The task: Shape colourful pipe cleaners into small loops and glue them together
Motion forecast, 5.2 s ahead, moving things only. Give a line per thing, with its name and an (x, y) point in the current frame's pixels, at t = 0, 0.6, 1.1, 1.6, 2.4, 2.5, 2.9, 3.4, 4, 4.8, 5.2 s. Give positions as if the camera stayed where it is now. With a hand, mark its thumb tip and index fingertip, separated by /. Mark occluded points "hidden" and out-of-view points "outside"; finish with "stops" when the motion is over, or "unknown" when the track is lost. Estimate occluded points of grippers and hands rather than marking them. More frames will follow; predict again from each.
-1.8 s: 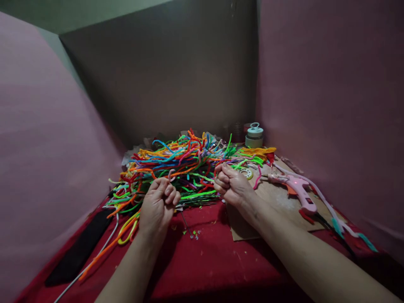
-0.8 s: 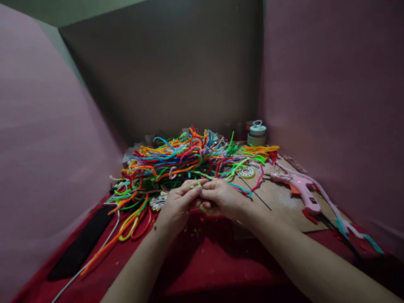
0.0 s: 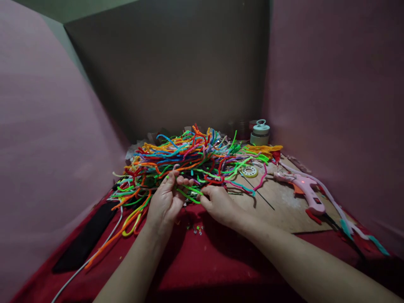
bright green pipe cleaner: (191, 195) (194, 200) (190, 201) (186, 180) (187, 183) (186, 182) (184, 182) (187, 186) (185, 186) (189, 185) (192, 188)
left hand: (175, 171)/(177, 172) (176, 170)/(177, 173) (171, 170)/(177, 169) (202, 188)/(204, 186) (198, 187)/(199, 186) (198, 187)/(199, 186) (198, 186)/(199, 185) (187, 178)/(189, 182) (166, 170)/(172, 170) (198, 190)/(199, 191) (196, 186)/(193, 191)
right hand: (200, 196)/(203, 206) (195, 197)/(191, 208) (194, 208)/(194, 211) (199, 193)/(199, 197) (201, 197)/(200, 204) (199, 197)/(200, 204) (197, 195)/(196, 203) (197, 200)/(202, 205) (195, 201)/(202, 206) (198, 197)/(201, 203) (198, 197)/(199, 199)

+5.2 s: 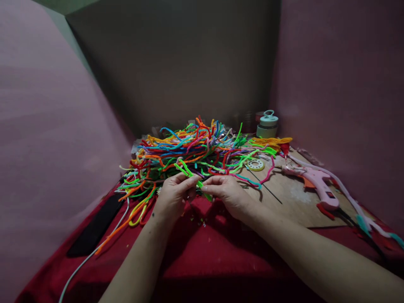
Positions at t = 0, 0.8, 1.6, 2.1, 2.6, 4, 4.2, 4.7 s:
bright green pipe cleaner: (196, 180) (201, 174) (201, 179) (204, 182) (202, 189) (205, 181) stops
left hand: (200, 178)/(197, 183) (200, 178)/(199, 175) (204, 181)/(200, 184) (201, 185)/(205, 185) (202, 196)/(199, 203) (202, 193)/(199, 197) (203, 191)/(200, 195) (203, 189)/(202, 192)
right hand: (202, 189)/(203, 191) (205, 183)/(207, 185) (205, 188)/(208, 189) (205, 191)/(209, 192) (203, 198)/(206, 200) (201, 198)/(210, 205) (203, 195)/(207, 204) (204, 191)/(205, 198)

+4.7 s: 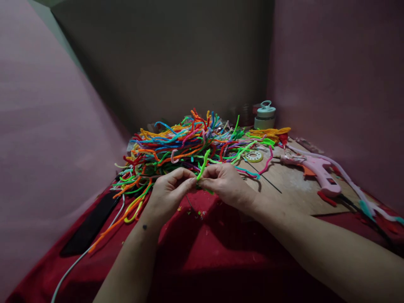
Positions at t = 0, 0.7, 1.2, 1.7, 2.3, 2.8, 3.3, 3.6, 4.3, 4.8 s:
bright green pipe cleaner: (202, 171) (196, 172) (203, 171) (196, 181) (196, 185) (200, 183) (197, 182) (196, 182) (197, 183) (195, 177)
left hand: (198, 180)/(197, 183) (195, 175)/(194, 181) (197, 178)/(200, 180) (195, 179)/(194, 185) (199, 175)/(195, 183) (197, 175)/(195, 180) (197, 175)/(195, 184) (194, 173)/(192, 183) (194, 175)/(194, 183) (189, 168)/(191, 176)
right hand: (200, 182)/(200, 189) (197, 180)/(200, 186) (203, 177)/(203, 185) (200, 179)/(202, 188) (198, 183)/(205, 191) (195, 190)/(200, 195) (194, 190)/(201, 198) (194, 191)/(199, 199) (196, 188)/(199, 197) (199, 186)/(202, 196)

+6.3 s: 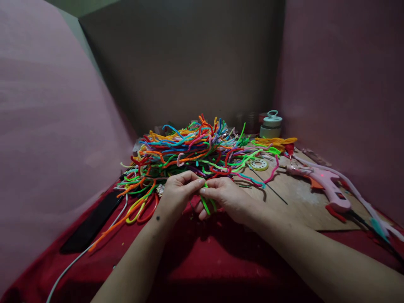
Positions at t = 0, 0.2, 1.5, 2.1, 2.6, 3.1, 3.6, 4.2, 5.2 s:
bright green pipe cleaner: (207, 192) (210, 178) (213, 177) (216, 180) (212, 173) (216, 174) (216, 176) (212, 177) (211, 180)
left hand: (207, 182)/(203, 189) (204, 174)/(204, 177) (212, 181)/(217, 187) (218, 188)/(214, 197) (213, 183)/(208, 195) (216, 184)/(216, 195) (211, 187)/(216, 186) (207, 184)/(211, 188) (208, 188)/(211, 183)
right hand: (199, 192)/(197, 198) (204, 180)/(202, 184) (206, 174)/(211, 178) (215, 167)/(217, 173) (207, 175)/(213, 178) (212, 171)/(216, 173) (214, 173)/(220, 175) (209, 181)/(215, 181) (214, 186)/(213, 190)

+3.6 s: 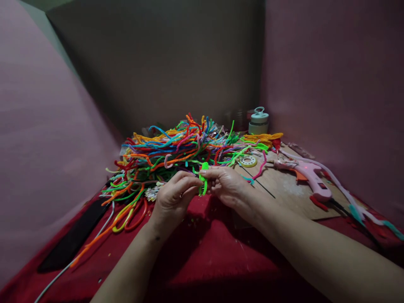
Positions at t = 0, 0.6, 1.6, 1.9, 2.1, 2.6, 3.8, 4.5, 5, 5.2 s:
bright green pipe cleaner: (204, 176) (199, 178) (199, 181) (198, 180) (198, 184) (199, 183) (197, 180) stops
left hand: (199, 188)/(204, 187) (194, 186)/(198, 189) (196, 189)/(199, 184) (194, 189)/(202, 185) (194, 189)/(203, 180) (194, 190)/(202, 177) (200, 189)/(193, 172) (201, 188)/(197, 172) (205, 192)/(199, 173) (204, 196)/(199, 173)
right hand: (201, 174)/(207, 175) (197, 182)/(202, 181) (202, 187)/(202, 191) (202, 186)/(205, 190) (203, 187)/(200, 192) (204, 190)/(200, 194) (200, 191)/(199, 189) (198, 181)/(199, 180) stops

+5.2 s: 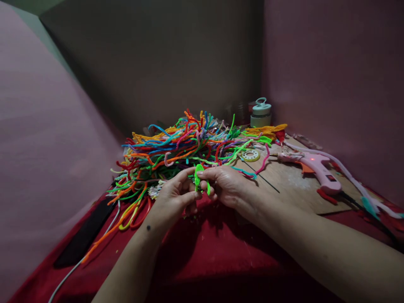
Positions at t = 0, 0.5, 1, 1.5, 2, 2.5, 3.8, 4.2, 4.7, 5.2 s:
bright green pipe cleaner: (199, 176) (199, 174) (198, 174) (191, 170) (193, 167) (193, 168) (191, 169) (192, 168) (193, 169) (196, 173)
left hand: (204, 193)/(199, 170) (199, 185)/(199, 175) (197, 181)/(196, 184) (191, 176)/(188, 179) (194, 178)/(192, 182) (195, 180)/(193, 180) (194, 179)/(191, 178) (194, 179)/(192, 175) (194, 178)/(192, 176) (198, 181)/(198, 181)
right hand: (198, 177)/(200, 178) (197, 173)/(199, 175) (195, 175)/(200, 178) (192, 192)/(195, 188) (193, 171)/(198, 173) (193, 172)/(198, 174) (192, 171)/(195, 181) (194, 171)/(200, 185) (195, 166)/(203, 171) (193, 167)/(197, 169)

